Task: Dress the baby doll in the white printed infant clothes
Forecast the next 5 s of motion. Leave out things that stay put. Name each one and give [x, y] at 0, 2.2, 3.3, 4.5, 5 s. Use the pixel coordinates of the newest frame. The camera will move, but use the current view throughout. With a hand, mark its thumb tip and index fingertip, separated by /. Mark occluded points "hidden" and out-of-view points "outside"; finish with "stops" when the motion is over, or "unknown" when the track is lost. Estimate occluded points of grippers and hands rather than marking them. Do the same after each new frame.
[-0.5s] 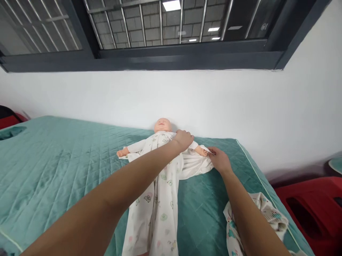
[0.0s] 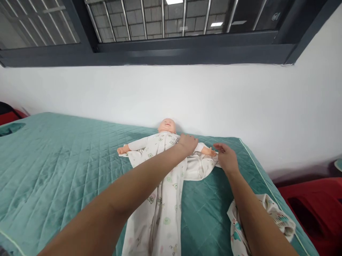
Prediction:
white infant pants with olive print: [156, 203] [163, 188] [160, 203] [160, 199] [162, 192]
left hand: [193, 148]/[195, 142] [159, 147]/[162, 148] [151, 156]/[152, 159] [145, 164]/[148, 159] [149, 156]/[151, 155]
right hand: [219, 151]/[213, 145] [174, 156]/[183, 142] [173, 161]/[175, 164] [169, 180]/[175, 176] [169, 172]/[173, 173]

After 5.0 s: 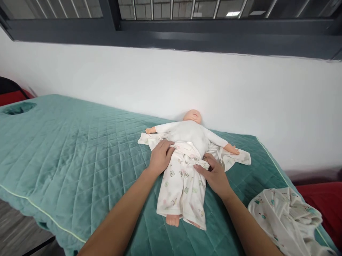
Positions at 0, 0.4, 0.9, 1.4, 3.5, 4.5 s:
white infant pants with olive print: [183, 182] [183, 184] [183, 196] [182, 198] hidden hidden
left hand: [172, 146]/[174, 145] [174, 150]/[172, 160] [173, 169]/[169, 178] [172, 176]/[162, 190] unknown
right hand: [195, 164]/[197, 165] [196, 163]/[198, 164] [202, 187]/[206, 194] [195, 195]/[200, 204] unknown

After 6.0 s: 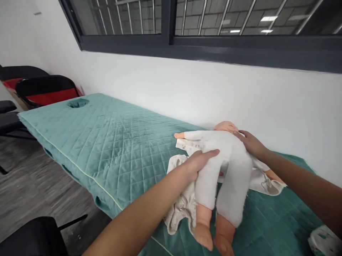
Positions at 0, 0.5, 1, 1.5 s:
baby doll: [226, 151] [164, 135] [151, 129] [149, 132]
white infant pants with olive print: [181, 201] [181, 201] [181, 201] [191, 203]
white infant shirt with olive print: [260, 181] [260, 181] [260, 181] [237, 174]
left hand: [222, 150]/[221, 155] [153, 136]/[158, 145] [135, 128]/[135, 130] [177, 195]/[188, 196]
right hand: [233, 130]/[233, 132] [174, 120]/[180, 118] [185, 124]/[186, 129] [231, 151]/[230, 152]

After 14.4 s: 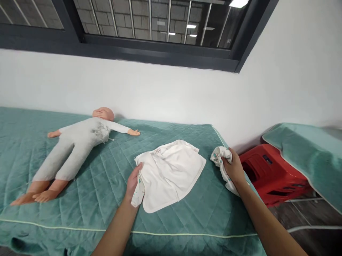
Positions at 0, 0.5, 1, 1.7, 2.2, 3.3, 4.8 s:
white infant shirt with teal print: [170, 173] [170, 172] [169, 173] [160, 168] [138, 183] [165, 171] [166, 157]
white infant pants with teal print: [224, 165] [227, 168] [230, 170] stops
left hand: [145, 164]/[151, 159] [146, 163]/[150, 159] [147, 153]/[147, 152] [162, 145]/[165, 142] [143, 142]/[159, 143] [132, 144]/[132, 140] [156, 142]/[151, 136]

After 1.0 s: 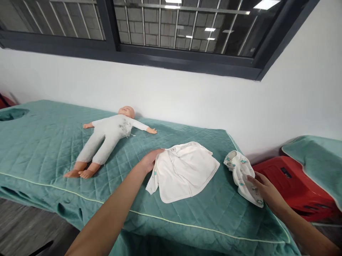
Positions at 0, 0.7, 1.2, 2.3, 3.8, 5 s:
white infant shirt with teal print: [184, 171] [181, 162] [172, 168] [181, 168] [180, 157] [180, 151]
left hand: [165, 150]/[165, 150] [187, 144]/[190, 141] [180, 138]/[189, 141] [153, 141]/[152, 138] [171, 141]/[167, 136] [177, 145]/[171, 140]
right hand: [246, 175]/[246, 172] [192, 141]/[187, 130] [187, 150]/[184, 148] unknown

